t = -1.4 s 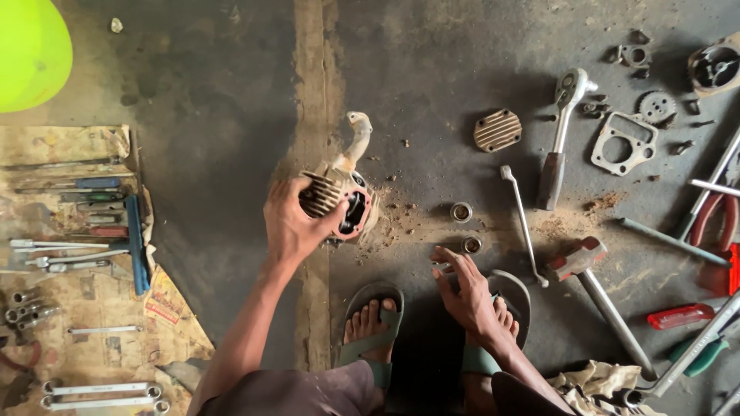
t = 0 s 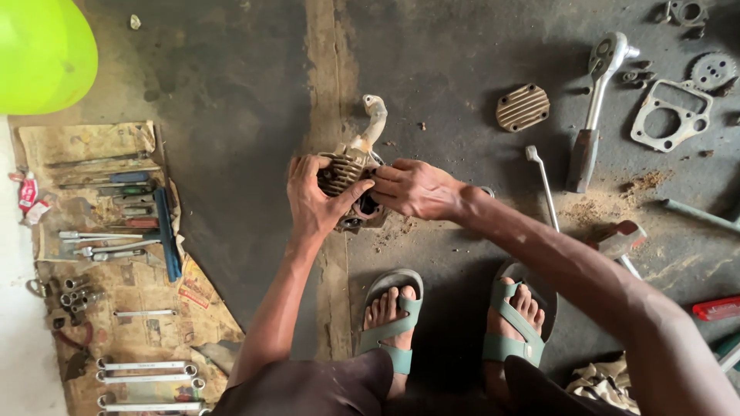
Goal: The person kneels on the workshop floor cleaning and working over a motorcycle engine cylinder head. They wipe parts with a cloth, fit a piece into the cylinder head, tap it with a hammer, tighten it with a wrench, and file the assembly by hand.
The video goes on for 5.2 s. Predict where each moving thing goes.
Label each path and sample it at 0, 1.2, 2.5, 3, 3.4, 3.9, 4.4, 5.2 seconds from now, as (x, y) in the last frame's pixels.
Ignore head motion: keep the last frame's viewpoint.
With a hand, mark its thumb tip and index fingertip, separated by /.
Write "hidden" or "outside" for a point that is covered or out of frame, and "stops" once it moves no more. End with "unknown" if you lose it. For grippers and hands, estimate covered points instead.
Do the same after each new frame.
finned engine cylinder head with intake pipe: (353, 185) (365, 181) (377, 202) (379, 201) (378, 202) (372, 200) (367, 196) (365, 179)
left hand: (373, 185)/(331, 169) (375, 190)/(332, 168) (402, 239)/(351, 202) (405, 238)/(356, 202) (404, 239)/(354, 202) (399, 234)/(347, 200) (391, 228)/(339, 194) (385, 219)/(335, 171)
right hand: (391, 195)/(376, 188) (448, 252)/(445, 236) (454, 247)/(452, 232) stops

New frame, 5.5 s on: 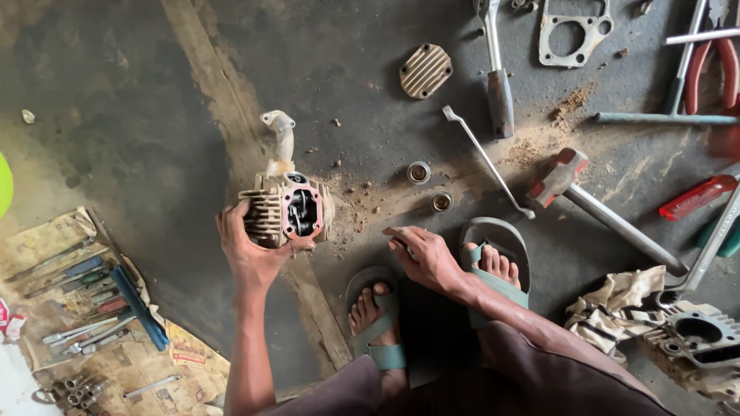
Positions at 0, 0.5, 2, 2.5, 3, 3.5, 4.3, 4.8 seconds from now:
finned engine cylinder head with intake pipe: (286, 209) (297, 205) (307, 204) (306, 204) (307, 204) (318, 201) (324, 198) (324, 190)
left hand: (317, 242)/(253, 204) (330, 240)/(269, 192) (341, 241)/(279, 193) (343, 241)/(281, 193) (344, 240)/(283, 194) (369, 235)/(305, 193) (364, 234)/(309, 195) (361, 224)/(285, 187)
right hand: (392, 246)/(387, 231) (394, 244)/(388, 230) (394, 243)/(388, 229) (394, 243)/(388, 230) (396, 243)/(389, 228) (395, 241)/(389, 227) (399, 238)/(393, 224) (533, 178)/(542, 148)

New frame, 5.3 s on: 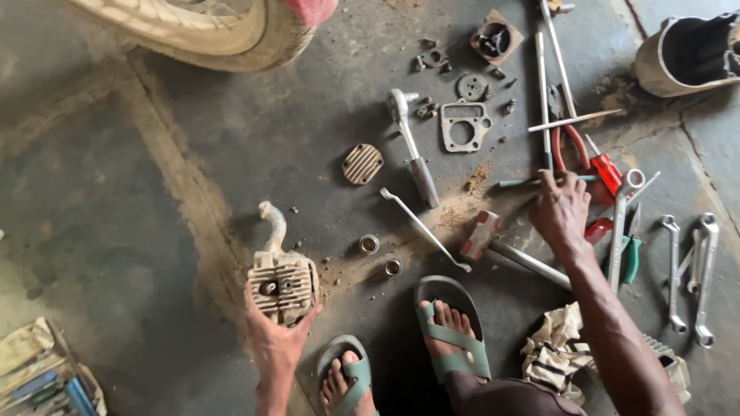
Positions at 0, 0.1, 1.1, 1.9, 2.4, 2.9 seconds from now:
finned engine cylinder head with intake pipe: (282, 284) (283, 285) (288, 255) (288, 253) stops
T-handle socket wrench with teal grip: (547, 164) (548, 166) (438, 205) (292, 185) (209, 192) (222, 302)
left hand: (318, 309)/(247, 285) (317, 306)/(248, 284) (325, 290)/(248, 255) (319, 280)/(251, 254) (336, 281)/(250, 246) (306, 283)/(259, 244)
right hand: (543, 200)/(543, 177) (545, 196)/(548, 178) (455, 205)/(466, 184) (302, 183)/(322, 171) (208, 193)/(236, 175) (232, 256)/(266, 250)

